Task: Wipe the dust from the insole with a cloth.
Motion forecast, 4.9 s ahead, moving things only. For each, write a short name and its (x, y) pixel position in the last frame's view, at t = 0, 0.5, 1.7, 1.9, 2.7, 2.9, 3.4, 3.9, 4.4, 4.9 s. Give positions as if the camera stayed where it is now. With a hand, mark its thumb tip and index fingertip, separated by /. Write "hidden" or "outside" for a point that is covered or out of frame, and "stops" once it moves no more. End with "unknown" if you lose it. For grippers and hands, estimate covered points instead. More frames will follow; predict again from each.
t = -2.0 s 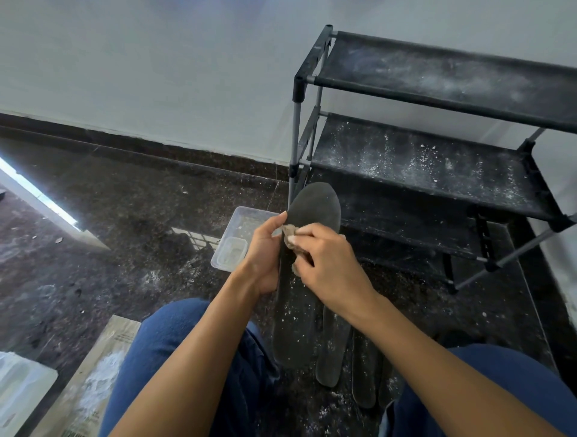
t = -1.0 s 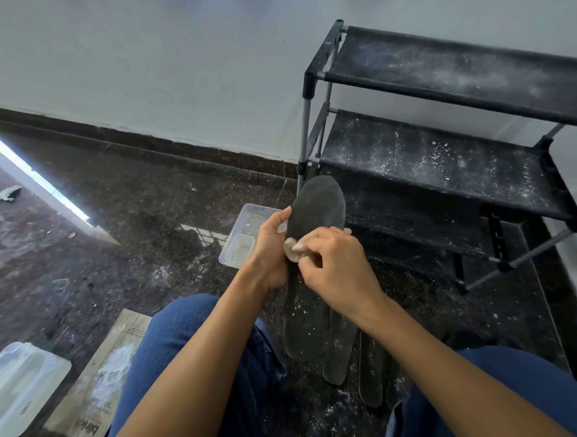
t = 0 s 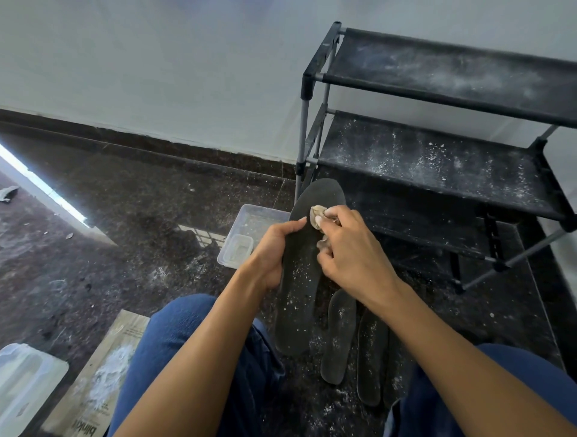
dark grey insole: (302, 266) (305, 264) (305, 259) (302, 252) (304, 252) (303, 256) (303, 254) (308, 237) stops
crumpled beige cloth: (318, 219) (318, 229) (320, 228) (309, 257) (299, 264) (301, 242) (302, 237) (304, 232) (292, 270) (289, 260)
left hand: (308, 222)/(326, 233) (306, 220)/(325, 236) (307, 222)/(323, 235) (303, 219)/(321, 232) (307, 223)/(327, 239) (308, 220)/(322, 238) (305, 221)/(318, 236) (303, 217)/(317, 233) (300, 219)/(325, 230) (290, 200)/(328, 221)
right hand: (323, 244)/(319, 220) (326, 239)/(318, 232) (325, 236)/(321, 224) (314, 259)/(308, 252) (304, 268)/(296, 262) (308, 257)/(298, 244) (309, 250)/(302, 239) (312, 246)/(303, 233) (292, 275)/(285, 273) (299, 263)/(291, 260)

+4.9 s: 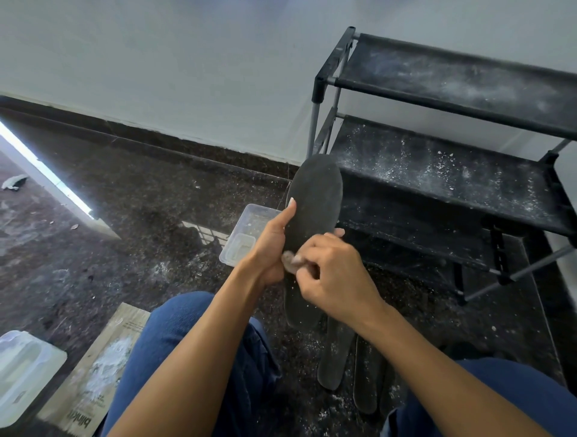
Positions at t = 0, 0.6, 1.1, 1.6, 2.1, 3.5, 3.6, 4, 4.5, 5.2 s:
dark grey insole: (308, 240) (308, 245) (307, 240) (306, 237) (306, 235) (312, 215) (312, 215) (311, 215) (308, 213) (303, 209)
crumpled beige cloth: (292, 262) (307, 240) (301, 254) (312, 237) (307, 238) (296, 269) (296, 255) (313, 233) (304, 270) (306, 281)
left hand: (296, 202)/(333, 225) (300, 201)/(330, 231) (293, 198)/(326, 224) (304, 213)/(326, 230) (308, 215)/(322, 234) (303, 216)/(334, 229) (304, 215)/(336, 231) (307, 215)/(327, 230) (299, 212)/(333, 230) (295, 210)/(327, 224)
right hand: (302, 265)/(295, 262) (314, 258)/(302, 242) (311, 261)/(301, 250) (324, 243)/(316, 233) (310, 251)/(302, 238) (300, 274)/(289, 267) (302, 263)/(290, 252) (321, 248)/(311, 234) (306, 273)/(296, 271) (303, 280)/(300, 283)

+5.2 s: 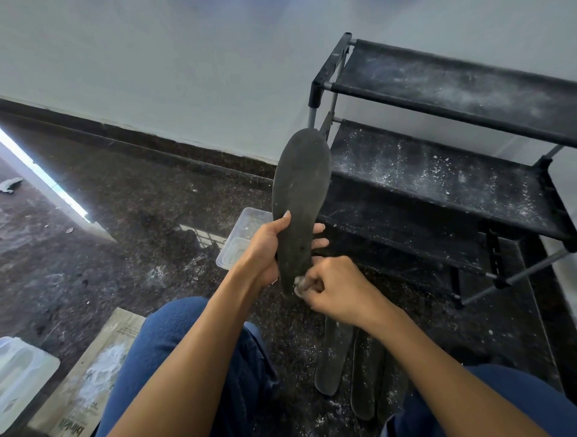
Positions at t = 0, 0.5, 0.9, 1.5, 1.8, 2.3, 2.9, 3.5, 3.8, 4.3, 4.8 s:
dark grey insole: (299, 214) (296, 211) (295, 212) (305, 219) (306, 220) (302, 221) (314, 232) (317, 238) (312, 242) (315, 259) (314, 258)
crumpled beige cloth: (303, 286) (302, 277) (295, 296) (303, 287) (304, 244) (302, 287) (310, 237) (309, 254) (312, 267) (303, 257) (300, 255)
left hand: (292, 214)/(324, 228) (286, 213)/(319, 227) (284, 212)/(316, 228) (291, 215)/(325, 234) (282, 202)/(324, 225) (271, 200)/(322, 222) (297, 211)/(331, 234) (295, 207)/(330, 237) (298, 210)/(334, 233) (295, 212)/(321, 251) (296, 210)/(329, 241)
right hand: (300, 285)/(297, 288) (302, 272)/(303, 277) (293, 294)/(296, 300) (304, 283)/(305, 292) (315, 244)/(302, 232) (302, 282)/(295, 278) (312, 238)/(308, 236) (306, 257)/(300, 249) (309, 263)/(301, 256) (305, 258)/(295, 246) (297, 263)/(289, 254)

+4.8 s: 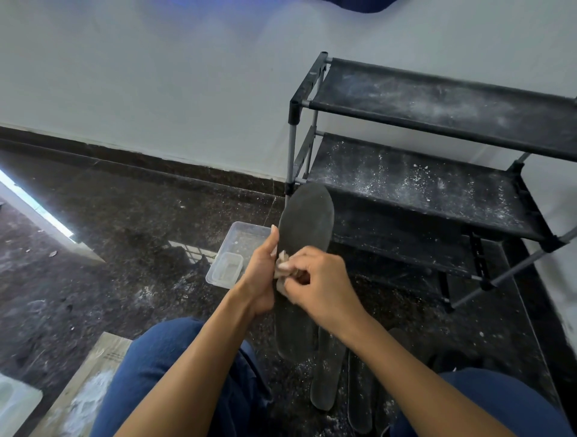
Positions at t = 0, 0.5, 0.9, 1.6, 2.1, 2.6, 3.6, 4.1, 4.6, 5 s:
dark grey insole: (300, 272) (295, 268) (299, 272) (283, 247) (277, 239) (276, 240) (273, 236) (273, 236) (274, 237) (280, 240)
crumpled beige cloth: (285, 270) (310, 242) (291, 280) (298, 338) (289, 313) (289, 339) (303, 344) (297, 317) (304, 326) (292, 288)
left hand: (280, 225)/(314, 254) (278, 224)/(317, 242) (286, 227)/(316, 252) (277, 227)/(307, 239) (266, 221)/(302, 231) (266, 219)/(303, 232) (238, 209)/(301, 225) (236, 210)/(300, 225) (238, 209)/(300, 226) (262, 211)/(306, 233)
right hand: (282, 279)/(274, 269) (309, 246)/(305, 237) (287, 283)/(283, 278) (290, 325)/(288, 324) (287, 310)/(281, 303) (290, 333)/(280, 328) (299, 332)/(294, 330) (297, 310)/(294, 310) (292, 306)/(301, 313) (291, 292)/(295, 290)

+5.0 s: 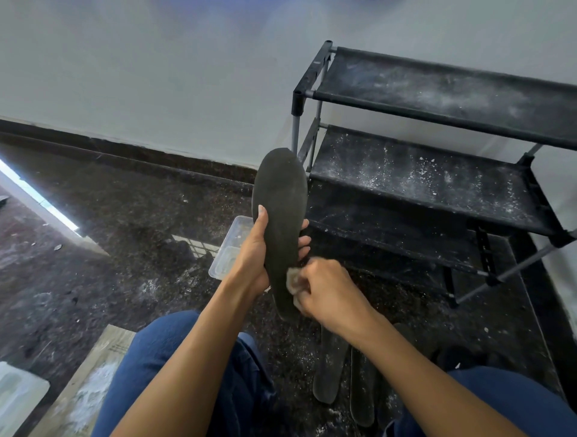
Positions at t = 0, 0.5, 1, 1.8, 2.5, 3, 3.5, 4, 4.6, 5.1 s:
dark grey insole: (282, 233) (282, 234) (284, 236) (296, 242) (296, 245) (298, 250) (311, 277) (317, 302) (318, 310) (311, 292)
crumpled beige cloth: (295, 282) (299, 297) (298, 291) (285, 260) (300, 294) (292, 276) (334, 226) (317, 245) (333, 236) (332, 238)
left hand: (265, 204)/(309, 227) (263, 209)/(305, 227) (263, 211)/(302, 229) (277, 213)/(313, 237) (276, 218)/(314, 236) (281, 221)/(316, 238) (309, 256)/(320, 241) (314, 280)/(338, 241) (318, 289)/(345, 234) (326, 247)/(342, 232)
right hand: (294, 286)/(298, 285) (294, 292)/(300, 293) (299, 291)/(301, 288) (291, 266)/(284, 260) (300, 291)/(304, 286) (295, 285)/(289, 282) (337, 232)/(332, 222) (322, 244)/(311, 238) (337, 236)/(327, 226) (334, 236)/(329, 225)

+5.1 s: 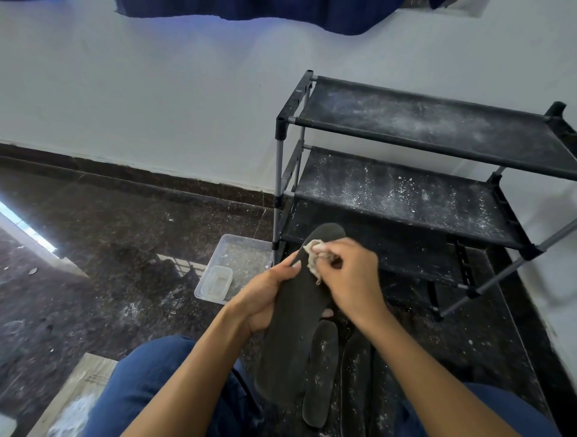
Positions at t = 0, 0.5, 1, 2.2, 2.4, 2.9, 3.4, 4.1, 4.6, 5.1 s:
dark grey insole: (295, 313) (285, 287) (289, 307) (281, 367) stops
crumpled beige cloth: (316, 258) (289, 356) (318, 391) (315, 386) (323, 391) (322, 390) (328, 374) (360, 317) (361, 336) (384, 257)
dark grey insole: (321, 372) (321, 372) (321, 372) (321, 372) (321, 372) (334, 304) (353, 277) (377, 321) (345, 314) (377, 347)
left hand: (310, 267)/(326, 251) (277, 245)/(290, 232) (281, 277)/(289, 281) (274, 368)/(273, 362) (277, 369)/(267, 365) (307, 373)/(307, 378) (311, 347)/(313, 361) (306, 260)/(341, 279) (291, 236)/(351, 255) (346, 260)/(396, 284)
right hand: (318, 255)/(312, 245) (285, 349)/(279, 345) (314, 387)/(310, 390) (312, 388)/(317, 381) (319, 389)/(328, 385) (320, 388)/(326, 388) (326, 376)/(330, 369) (362, 315)/(366, 308) (362, 334)/(358, 319) (398, 252)/(383, 243)

